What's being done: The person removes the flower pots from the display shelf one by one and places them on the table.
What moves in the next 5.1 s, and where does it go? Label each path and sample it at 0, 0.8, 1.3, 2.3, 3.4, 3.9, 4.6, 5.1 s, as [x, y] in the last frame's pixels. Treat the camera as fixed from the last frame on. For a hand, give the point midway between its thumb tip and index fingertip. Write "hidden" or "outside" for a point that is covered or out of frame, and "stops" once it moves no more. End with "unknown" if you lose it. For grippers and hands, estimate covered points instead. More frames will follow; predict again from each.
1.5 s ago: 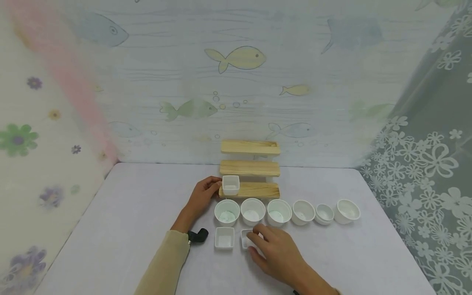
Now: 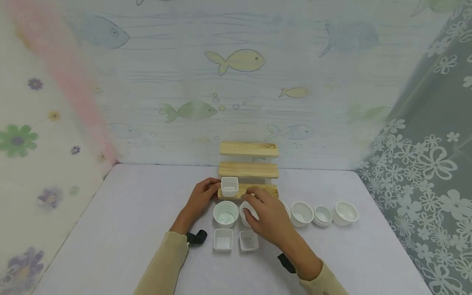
small white square pot: [229, 187] [229, 187] [231, 192] [232, 183] [239, 184] [242, 186] [250, 203] [259, 215]
left hand: [219, 184] [220, 186] [220, 189] [219, 180] [219, 180] [219, 181] [220, 191] [222, 200]
right hand: [241, 204] [236, 195] [232, 201] [231, 189] [238, 191] [243, 194] [255, 216] [268, 234]

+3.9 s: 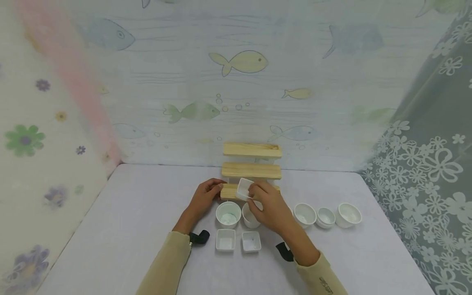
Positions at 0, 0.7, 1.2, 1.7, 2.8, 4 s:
small white square pot: [246, 189] [255, 208] [266, 222] [277, 235] [291, 253] [300, 265]
left hand: [222, 184] [223, 195] [226, 204] [227, 210] stops
right hand: [247, 198] [260, 220] [273, 238] [287, 254] [302, 272] [308, 283]

